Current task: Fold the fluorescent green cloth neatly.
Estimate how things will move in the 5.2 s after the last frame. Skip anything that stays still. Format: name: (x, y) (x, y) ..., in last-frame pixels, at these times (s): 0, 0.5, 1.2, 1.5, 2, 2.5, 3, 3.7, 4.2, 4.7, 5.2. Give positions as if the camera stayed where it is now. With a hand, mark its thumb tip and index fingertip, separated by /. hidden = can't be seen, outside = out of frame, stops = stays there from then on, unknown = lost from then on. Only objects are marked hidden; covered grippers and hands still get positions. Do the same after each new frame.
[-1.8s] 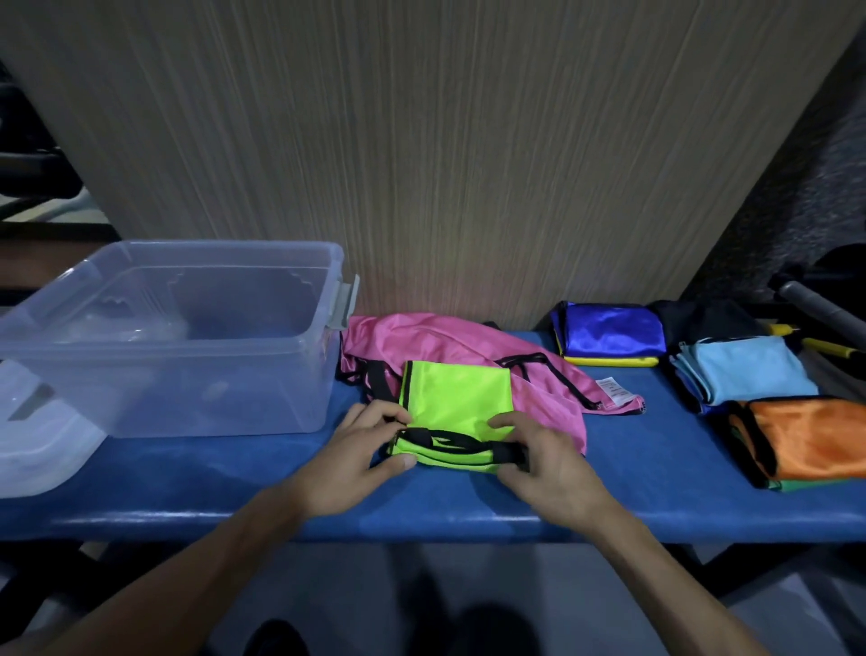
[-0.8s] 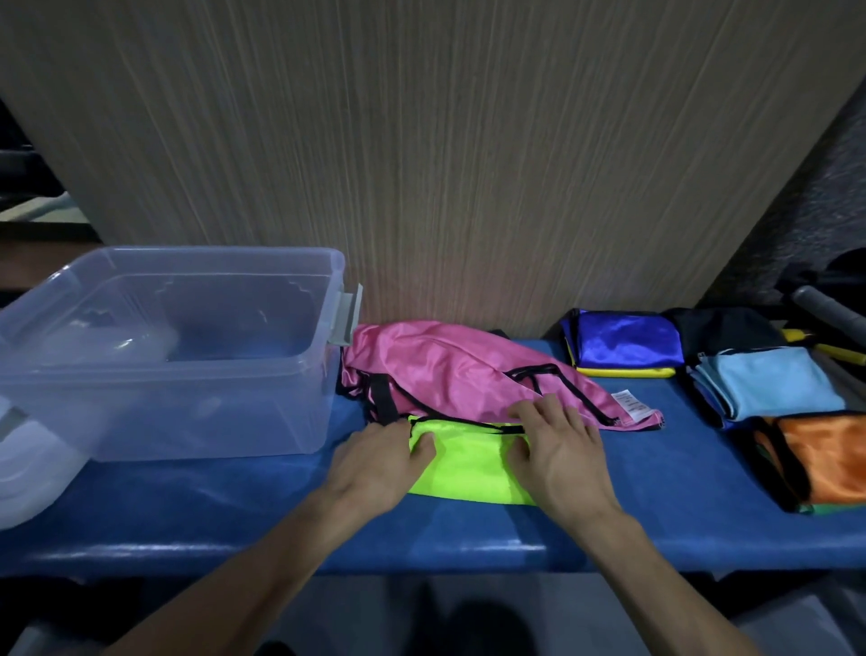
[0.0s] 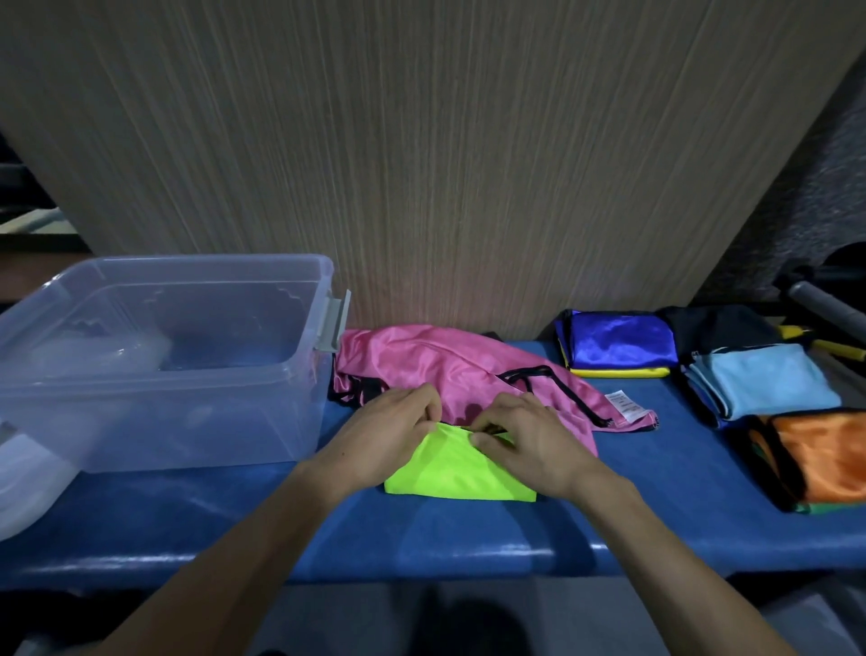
fluorescent green cloth: (455, 468) (462, 457) (461, 455) (459, 456) (459, 455) (456, 457) (484, 464) (475, 459) (483, 446) (682, 378) (697, 356)
left hand: (432, 421)/(430, 422) (434, 433)/(425, 431) (418, 419)/(425, 420) (418, 420)/(416, 426) (411, 413)/(405, 422) (411, 411)/(408, 424) (465, 458)/(469, 426) (475, 494)/(469, 418) (457, 487)/(469, 417) (600, 459)/(595, 372) (576, 452)/(589, 439)
right hand: (468, 440)/(467, 436) (467, 438)/(472, 429) (465, 430)/(469, 434) (470, 425)/(472, 435) (478, 422)/(471, 422) (482, 419)/(493, 425) (477, 404)/(494, 415) (499, 425)/(521, 441) (486, 414)/(514, 410) (662, 352)/(693, 340) (708, 332)/(719, 342)

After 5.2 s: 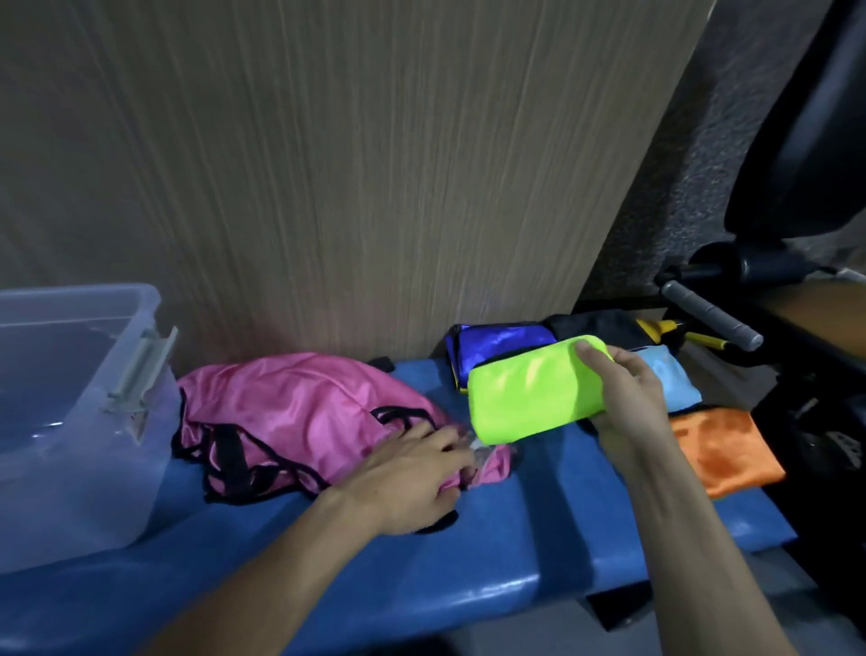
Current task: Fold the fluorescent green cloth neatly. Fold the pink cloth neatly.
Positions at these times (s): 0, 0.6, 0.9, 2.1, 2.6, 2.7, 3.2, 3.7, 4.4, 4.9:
fluorescent green cloth: (537, 391) (514, 419) (525, 423) stops
pink cloth with black trim: (319, 422) (308, 423) (304, 425) (326, 489) (242, 559) (250, 543) (372, 510) (419, 543) (406, 565) (416, 560)
left hand: (457, 485)/(471, 467) (415, 517)/(430, 500) (417, 515)/(430, 498) (163, 365)/(195, 354) (233, 416)/(252, 399) (251, 411)/(287, 382) (288, 500)/(287, 432) (219, 533)/(221, 480) (280, 523)/(303, 514) (255, 480)/(247, 491)
right hand: (576, 345)/(589, 352) (562, 402)/(569, 388) (458, 451)/(470, 396) (535, 401)/(514, 394) (281, 592)/(313, 435) (256, 567)/(274, 480) (440, 350)/(401, 327) (531, 352)/(537, 390) (302, 472)/(314, 423) (356, 437)/(349, 446)

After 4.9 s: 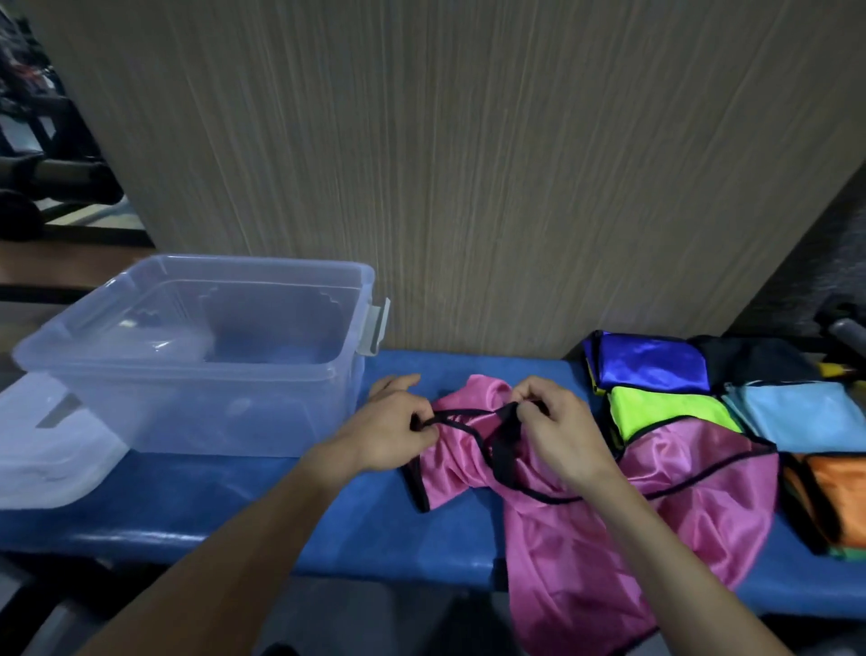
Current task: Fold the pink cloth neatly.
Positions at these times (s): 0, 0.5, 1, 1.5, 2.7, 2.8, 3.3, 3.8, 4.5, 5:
pink cloth with black trim: (575, 521) (575, 533) (434, 651) (368, 614) (529, 517) (489, 552) (378, 575) (504, 486) (404, 550) (486, 558)
left hand: (431, 429)/(424, 437) (469, 362)/(480, 361) unknown
right hand: (521, 410)/(516, 415) (579, 425)/(556, 399) unknown

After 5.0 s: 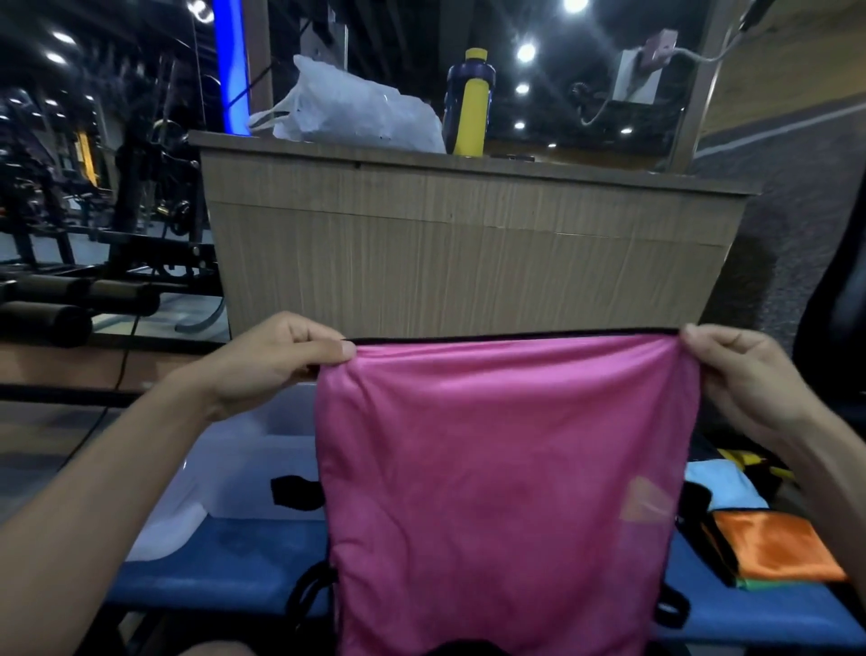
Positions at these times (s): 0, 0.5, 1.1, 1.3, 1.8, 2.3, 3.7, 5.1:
pink cloth with black trim: (501, 494) (485, 500) (496, 501) (503, 506) (500, 518) (484, 508) (525, 519) (538, 513)
left hand: (357, 351)/(351, 388) (366, 349)/(372, 341) (359, 344)/(364, 369) (357, 352)/(340, 380) (352, 369)/(368, 368) (351, 380)/(362, 390) (432, 385)/(451, 388) (526, 318)/(506, 323)
right hand: (697, 337)/(674, 349) (681, 385)/(662, 377) (691, 377)/(668, 352) (696, 377)/(669, 356) (669, 389)/(655, 368) (645, 401)/(652, 390) (552, 367)/(544, 350) (617, 350)/(586, 333)

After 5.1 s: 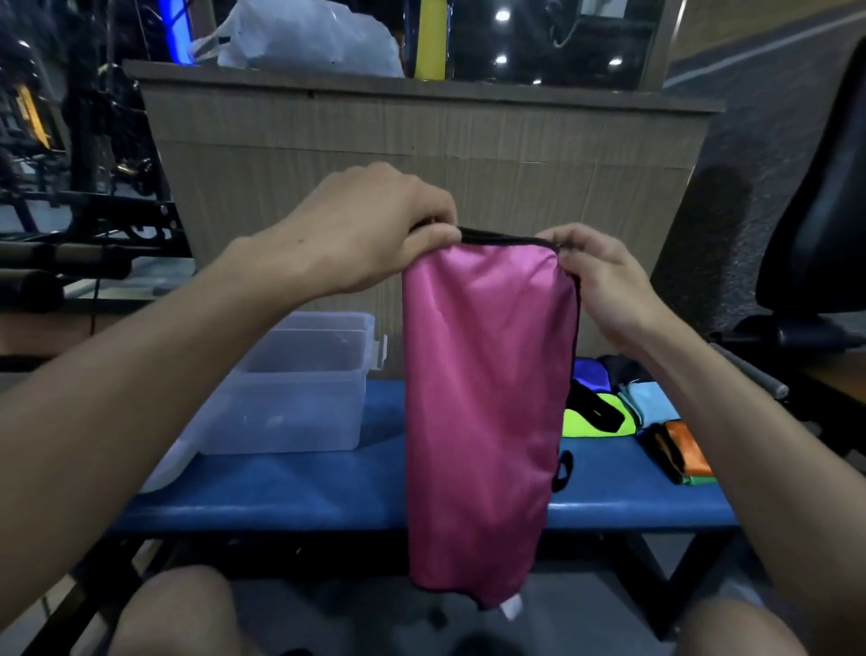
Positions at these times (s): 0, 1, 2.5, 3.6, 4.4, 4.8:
pink cloth with black trim: (487, 413) (471, 407) (537, 451) (513, 475) (544, 473) (530, 471)
left hand: (464, 226)/(451, 237) (447, 202)/(428, 198) (351, 444)/(360, 449) (503, 445)/(505, 443) (646, 417)/(643, 419) (626, 378)/(632, 382)
right hand: (564, 264)/(534, 248) (562, 272)/(550, 256) (407, 396)/(402, 394) (654, 426)/(676, 428) (648, 418)/(662, 422) (681, 516)/(705, 530)

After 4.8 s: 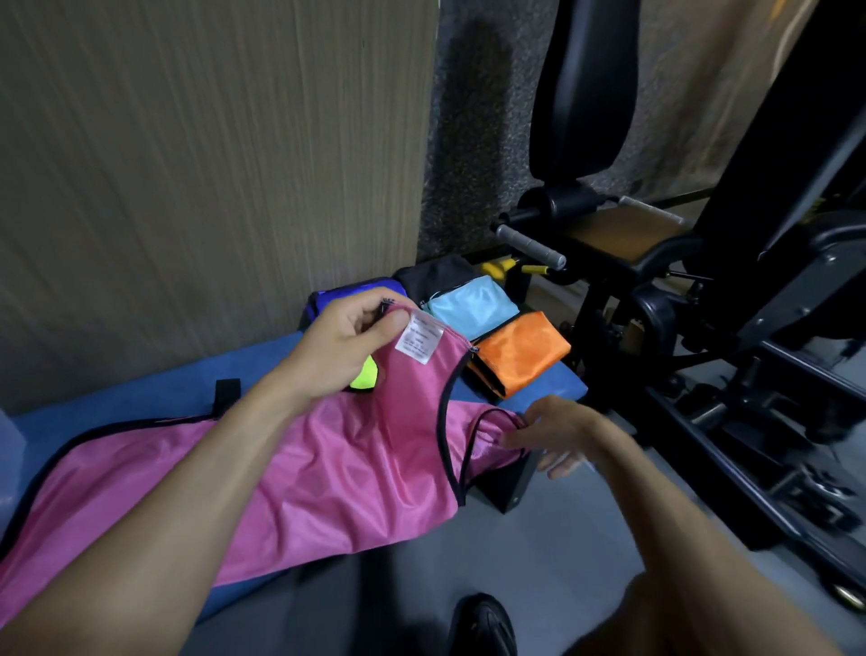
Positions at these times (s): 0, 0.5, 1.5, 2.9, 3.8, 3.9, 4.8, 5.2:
pink cloth with black trim: (318, 480) (309, 491) (324, 487) (280, 483) (317, 482) stops
left hand: (409, 316)/(418, 318) (424, 339)/(440, 365) (468, 330)/(470, 340) (442, 522)/(466, 495) (364, 456)/(369, 414) (367, 461)/(373, 416) (299, 437)/(293, 448) (272, 422)/(269, 388)
right hand: (502, 443)/(525, 444) (511, 370)/(489, 370) (474, 344)/(477, 345) (483, 317)/(484, 328) (530, 350)/(529, 373) (529, 348)/(528, 373) (520, 343)/(525, 351) (512, 331)/(519, 345)

